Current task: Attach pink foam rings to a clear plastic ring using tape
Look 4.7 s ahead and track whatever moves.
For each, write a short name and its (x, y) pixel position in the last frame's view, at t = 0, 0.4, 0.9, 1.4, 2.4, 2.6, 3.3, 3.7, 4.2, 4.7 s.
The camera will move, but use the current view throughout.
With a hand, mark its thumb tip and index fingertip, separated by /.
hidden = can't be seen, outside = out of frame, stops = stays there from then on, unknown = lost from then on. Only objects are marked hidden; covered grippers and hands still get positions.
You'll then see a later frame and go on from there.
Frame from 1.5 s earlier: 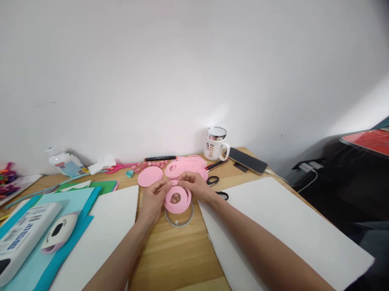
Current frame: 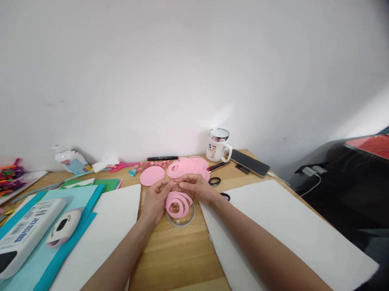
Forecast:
left hand: (175, 183)/(174, 185) (175, 182)/(174, 184) (175, 182)/(175, 185) (176, 183)/(175, 185) (176, 183)/(175, 185) (176, 184)/(176, 185) (177, 184)/(177, 186) (178, 185)/(178, 189) (181, 189)/(182, 189) (182, 191)/(184, 195)
right hand: (181, 186)/(177, 182) (182, 185)/(178, 179) (182, 183)/(179, 177) (183, 182)/(179, 176) (183, 184)/(179, 176) (183, 186)/(179, 177) (182, 186)/(179, 176) (181, 189)/(178, 177) (180, 193)/(176, 180) (180, 199)/(173, 183)

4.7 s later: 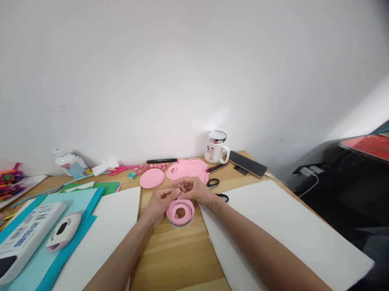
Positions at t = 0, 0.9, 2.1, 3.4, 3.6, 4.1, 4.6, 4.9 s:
pink spiral strip: (180, 210) (178, 211) (178, 198) (174, 204) (173, 205) (179, 206) stops
left hand: (182, 192)/(183, 197) (180, 191)/(179, 199) (177, 188)/(176, 179) (171, 183)/(170, 180) (170, 182)/(169, 183) (170, 182)/(171, 188) (173, 184)/(173, 191) (172, 184)/(172, 191)
right hand: (180, 200)/(173, 185) (174, 200)/(170, 183) (182, 178)/(182, 180) (182, 177)/(182, 177) (182, 178)/(181, 176) (182, 177)/(182, 173) (180, 181)/(178, 177) (180, 181)/(181, 177)

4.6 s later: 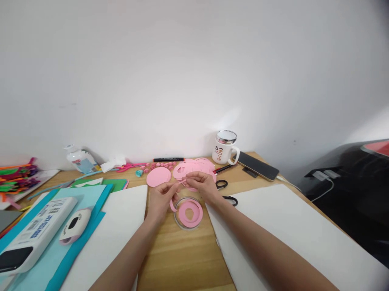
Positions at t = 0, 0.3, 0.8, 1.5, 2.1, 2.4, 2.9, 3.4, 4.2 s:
left hand: (181, 185)/(180, 191) (180, 184)/(180, 192) (184, 187)/(184, 191) (185, 188)/(186, 192) (189, 192)/(192, 191) (194, 203)/(195, 198) (190, 196)/(192, 198) (182, 193)/(191, 193) (182, 192)/(181, 178)
right hand: (188, 181)/(186, 177) (188, 182)/(188, 177) (189, 186)/(189, 183) (186, 188)/(190, 185) (186, 192)/(192, 187) (185, 201)/(185, 188) (184, 201)/(181, 188) (185, 190)/(183, 186) (184, 191)/(182, 189)

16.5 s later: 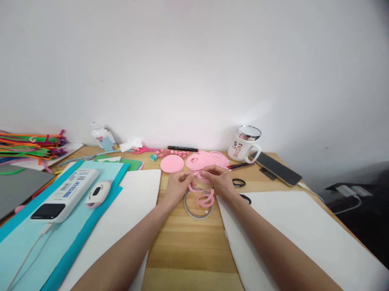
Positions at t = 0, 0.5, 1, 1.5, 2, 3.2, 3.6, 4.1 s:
pink spiral strip: (203, 193) (204, 192) (204, 189) (204, 190) (203, 192) (199, 184) stops
left hand: (196, 175)/(196, 184) (196, 176)/(197, 184) (197, 175)/(197, 183) (197, 174)/(198, 180) (197, 175)/(198, 181) (198, 176)/(199, 174) stops

